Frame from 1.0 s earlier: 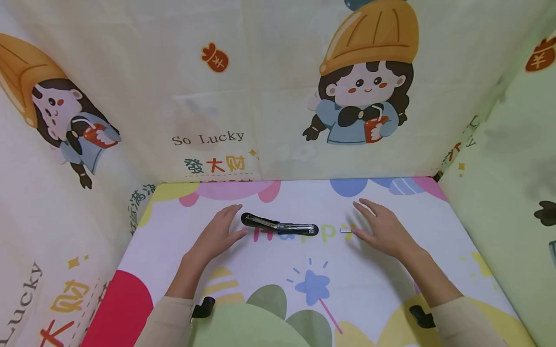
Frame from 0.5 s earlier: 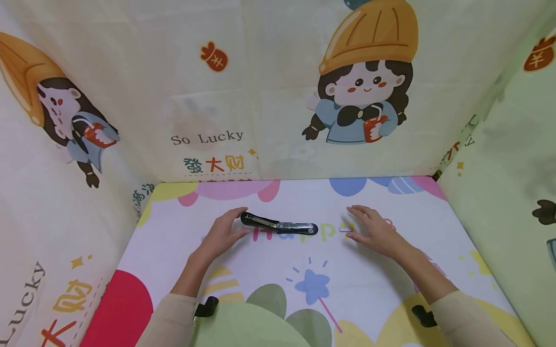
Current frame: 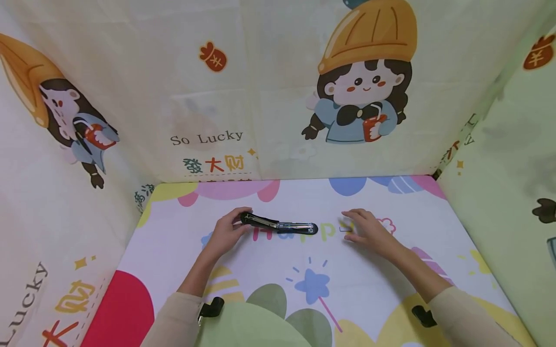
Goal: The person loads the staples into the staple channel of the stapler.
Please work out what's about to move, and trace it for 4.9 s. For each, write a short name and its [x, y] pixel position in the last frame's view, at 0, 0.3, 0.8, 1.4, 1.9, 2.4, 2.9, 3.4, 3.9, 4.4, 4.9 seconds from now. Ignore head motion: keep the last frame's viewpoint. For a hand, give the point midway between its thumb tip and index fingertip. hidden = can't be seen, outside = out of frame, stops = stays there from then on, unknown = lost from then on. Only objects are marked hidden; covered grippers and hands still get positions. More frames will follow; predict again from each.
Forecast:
small strip of silver staples: [345, 229] [345, 229] [345, 228] [344, 229] [340, 226] [332, 224] [317, 222] [302, 223] [293, 224] stops
right hand: [345, 227] [343, 229] [345, 231] [345, 231] [342, 228] [334, 225] [318, 224] [302, 225] [293, 227] stops

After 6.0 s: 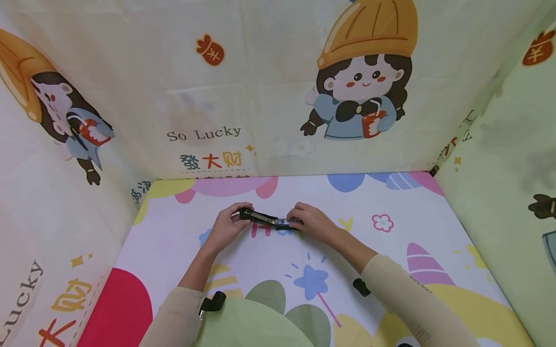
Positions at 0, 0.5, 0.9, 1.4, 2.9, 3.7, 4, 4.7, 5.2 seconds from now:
black stapler: [277, 223] [277, 222] [278, 222] [277, 222] [278, 223] [278, 223] [278, 223] [284, 221] [290, 220]
left hand: [250, 215] [250, 215] [250, 215] [250, 216] [250, 215] [251, 216] [251, 214] [262, 210] [277, 209]
right hand: [288, 226] [287, 227] [288, 227] [287, 228] [303, 228] [312, 227] stops

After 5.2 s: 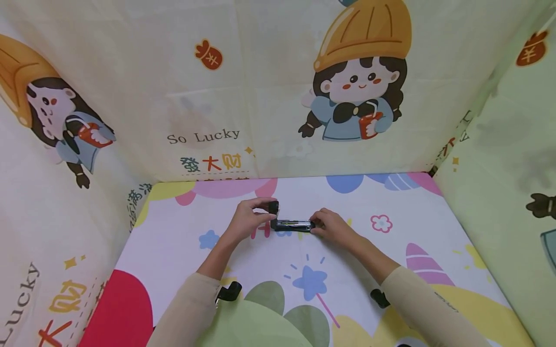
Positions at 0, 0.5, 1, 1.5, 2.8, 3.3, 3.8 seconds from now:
black stapler: [288, 221] [291, 220] [294, 219] [296, 221] [299, 222] stops
left hand: [275, 210] [288, 211] [297, 214] [303, 216] [301, 220] stops

